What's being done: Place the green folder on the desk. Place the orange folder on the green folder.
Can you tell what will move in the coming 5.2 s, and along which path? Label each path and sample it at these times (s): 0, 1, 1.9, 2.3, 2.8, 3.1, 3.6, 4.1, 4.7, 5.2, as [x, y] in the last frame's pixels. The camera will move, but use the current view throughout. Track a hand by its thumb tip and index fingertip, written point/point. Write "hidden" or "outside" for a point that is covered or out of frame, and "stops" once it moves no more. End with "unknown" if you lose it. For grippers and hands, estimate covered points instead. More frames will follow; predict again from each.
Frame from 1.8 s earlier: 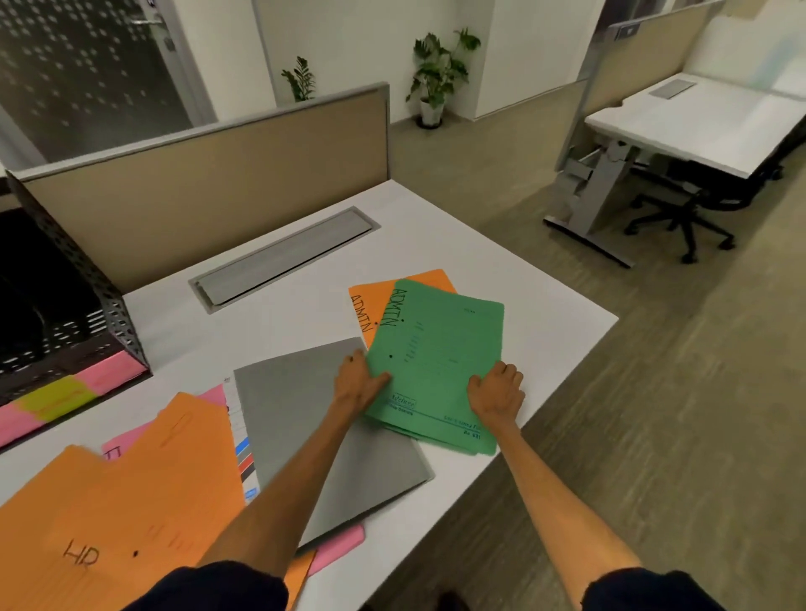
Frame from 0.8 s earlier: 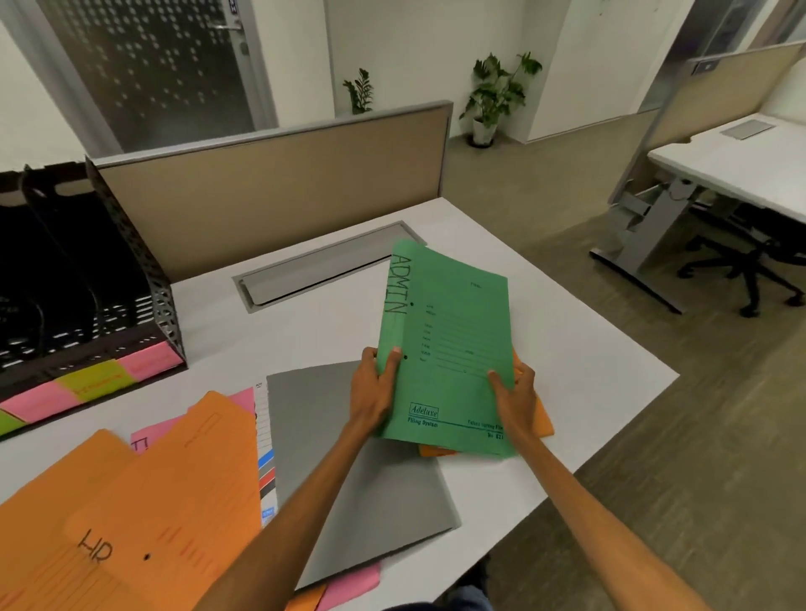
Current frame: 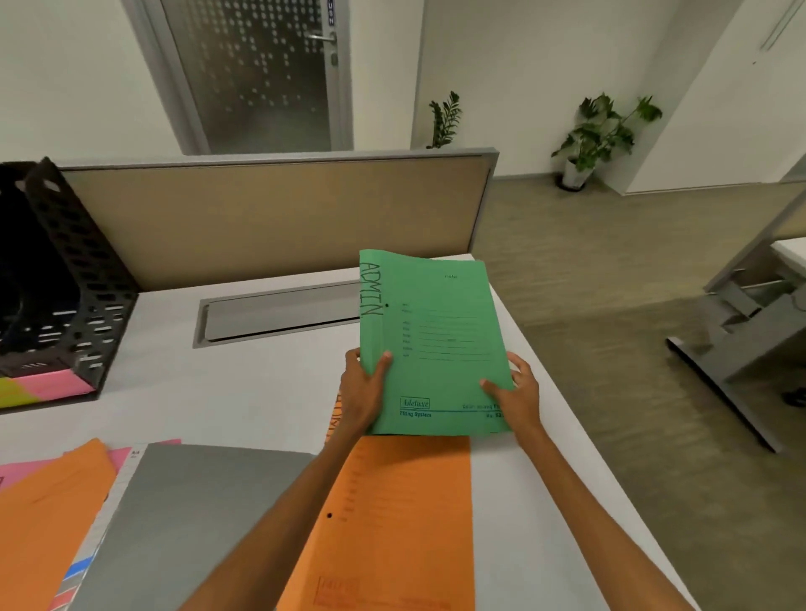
green ADMIN folder: [432, 343] [435, 320] [473, 303] stops
orange ADMIN folder: [393, 517] [393, 517] [393, 517] [393, 517] [395, 485] [400, 480] [409, 408] [427, 378] [404, 313] [430, 301]
left hand: [389, 353]/[371, 351] [419, 344]/[390, 323] [377, 388]/[368, 364] [348, 436]/[328, 421] [345, 460]/[330, 450] [354, 458]/[331, 440] [352, 397]/[341, 381] [392, 389]/[371, 354] [360, 376]/[349, 359] [400, 339]/[375, 316]
right hand: [481, 384]/[505, 355] [474, 328]/[481, 312] [478, 395]/[481, 386] [475, 448]/[480, 433] [450, 483]/[468, 455] [450, 480]/[472, 455] [475, 433]/[479, 428] [497, 389]/[487, 406] [460, 354]/[471, 351] [467, 337]/[496, 331]

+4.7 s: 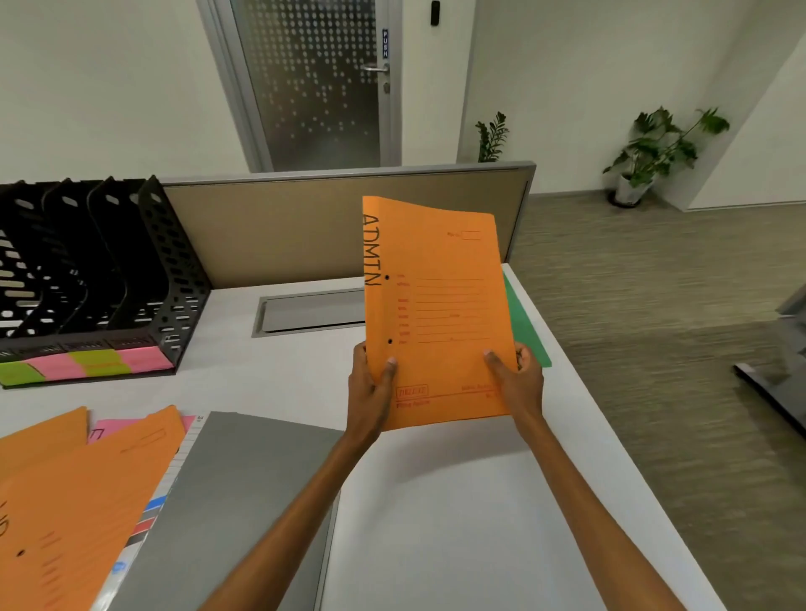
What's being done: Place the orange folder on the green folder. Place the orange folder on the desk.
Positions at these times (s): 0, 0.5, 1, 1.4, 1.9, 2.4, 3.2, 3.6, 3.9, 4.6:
orange ADMIN folder: [437, 312] [462, 303] [488, 296] [471, 322] [472, 316] stops
left hand: [391, 360]/[382, 345] [429, 329]/[408, 310] [463, 307]/[449, 300] [438, 342]/[427, 336] [431, 353]/[418, 342] [352, 389]/[344, 381] [78, 512]/[66, 489] [22, 559]/[18, 535] [53, 561]/[45, 547] [141, 540]/[143, 548]
right hand: [486, 348]/[498, 346] [495, 335]/[524, 331] [521, 307]/[549, 302] [502, 335]/[525, 328] [486, 330]/[498, 321] [403, 360]/[411, 346] [167, 456]/[179, 434] [125, 501]/[140, 476] [161, 519]/[181, 485] [269, 522]/[317, 493]

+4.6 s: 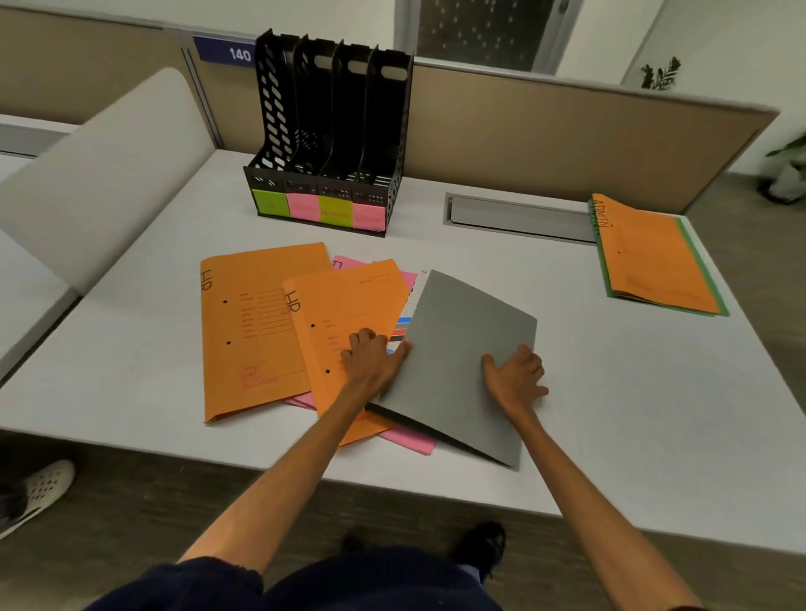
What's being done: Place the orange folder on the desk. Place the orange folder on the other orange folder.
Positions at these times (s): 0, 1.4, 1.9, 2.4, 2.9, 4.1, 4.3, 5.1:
orange HR folder: [349, 338] [330, 243] [362, 192] [461, 213] [615, 308] [761, 382] [752, 384] [680, 364]
left hand: [405, 339]/[390, 350] [291, 215]/[278, 210] [335, 187]/[306, 156] [416, 239]/[390, 225] [550, 319]/[531, 303] [671, 393]/[637, 360] [649, 383]/[620, 356] [387, 314]/[377, 302]
right hand: [488, 358]/[523, 351] [375, 274]/[404, 254] [408, 243]/[418, 237] [495, 255]/[501, 256] [645, 347]/[659, 344] [746, 422]/[772, 414] [704, 401]/[729, 392] [432, 309]/[438, 295]

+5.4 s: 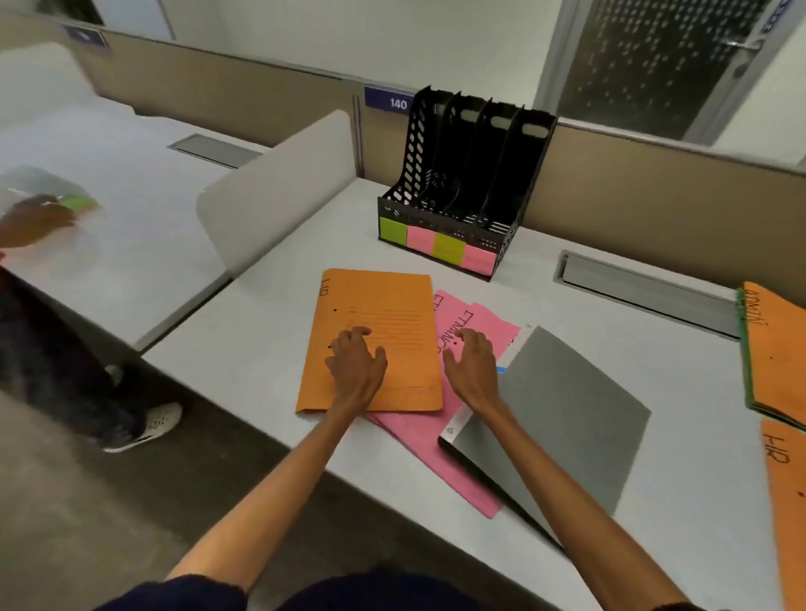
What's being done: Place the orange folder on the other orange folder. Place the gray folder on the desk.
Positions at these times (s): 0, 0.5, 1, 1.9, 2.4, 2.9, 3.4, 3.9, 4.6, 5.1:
thick orange HR folder: [375, 338] [379, 340] [391, 330] [620, 309] [776, 390] outside outside outside outside outside
left hand: [381, 348]/[368, 334] [345, 369]/[307, 369] [340, 343]/[329, 356] [570, 325]/[546, 314] [744, 392]/[711, 378] outside outside/[779, 549] outside/[788, 502] [577, 378]/[574, 360] [431, 339]/[425, 325]
right hand: [447, 349]/[457, 334] [408, 375]/[431, 357] [416, 351]/[448, 343] [642, 368]/[665, 378] outside outside outside outside [641, 394]/[642, 387] [477, 337]/[481, 328]

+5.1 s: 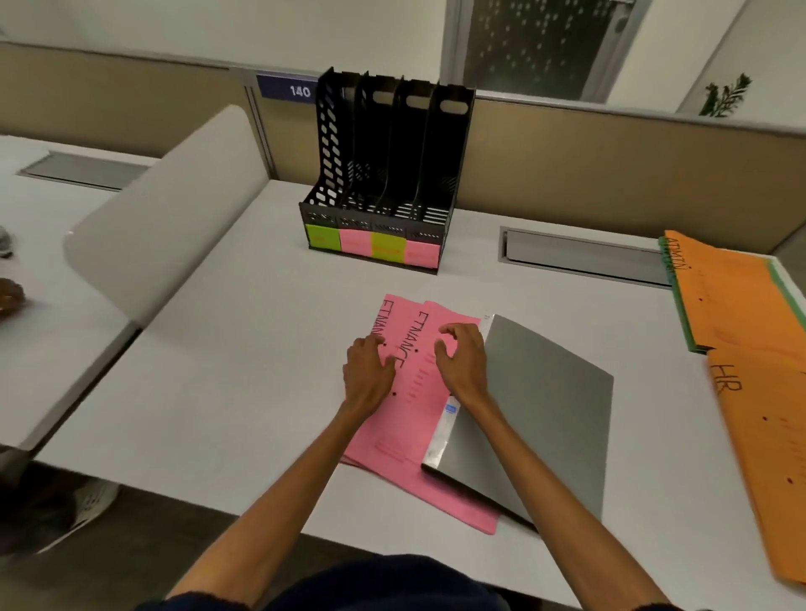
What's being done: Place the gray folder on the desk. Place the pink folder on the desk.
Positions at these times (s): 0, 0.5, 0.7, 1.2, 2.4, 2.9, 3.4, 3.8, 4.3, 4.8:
gray folder: [529, 416] [529, 416] [521, 421] [530, 424] [640, 446] stops
pink FINANCE folder: [416, 403] [416, 403] [416, 403] [416, 403] [416, 403] [416, 403] [416, 403] [416, 403] [446, 409] [446, 405]
left hand: [391, 356]/[381, 340] [443, 360]/[430, 352] [474, 382]/[450, 394] [502, 406]/[485, 403] [602, 429]/[561, 406] [599, 429]/[559, 394] [465, 385]/[441, 361] [415, 389]/[388, 372] [416, 386]/[391, 371] [406, 369]/[386, 352]
right hand: [440, 344]/[441, 333] [496, 370]/[506, 358] [543, 401]/[567, 397] [579, 432]/[603, 436] [679, 454]/[694, 443] [675, 446]/[687, 436] [546, 393]/[549, 380] [489, 411]/[513, 399] [484, 411]/[518, 397] [489, 399]/[521, 388]

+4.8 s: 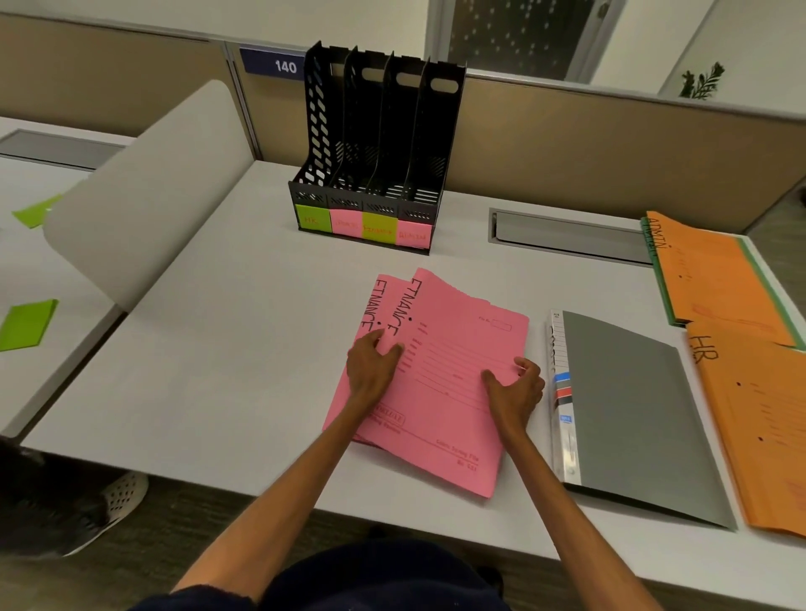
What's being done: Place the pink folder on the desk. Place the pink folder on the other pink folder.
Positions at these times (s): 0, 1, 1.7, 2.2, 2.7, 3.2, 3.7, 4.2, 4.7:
pink FINANCE folder: [443, 378] [540, 275] [608, 252] [607, 255] [599, 260] stops
pink FINANCE folder: [365, 334] [365, 334] [365, 334] [365, 334] [365, 334] [365, 334] [365, 334] [365, 334] [417, 367]
left hand: [403, 344]/[382, 329] [505, 252]/[493, 232] [594, 246]/[582, 231] [574, 275]/[565, 262] [571, 280]/[556, 265] [558, 275]/[547, 256] [473, 290]/[464, 273] [397, 334]/[368, 321] [384, 346]/[360, 335]
right hand: [483, 372]/[514, 361] [561, 313]/[597, 312] [633, 280]/[673, 273] [636, 271]/[669, 260] [613, 285]/[618, 274] [593, 278]/[597, 268] [529, 292]/[531, 283] [472, 342]/[489, 324] [452, 363]/[481, 344]

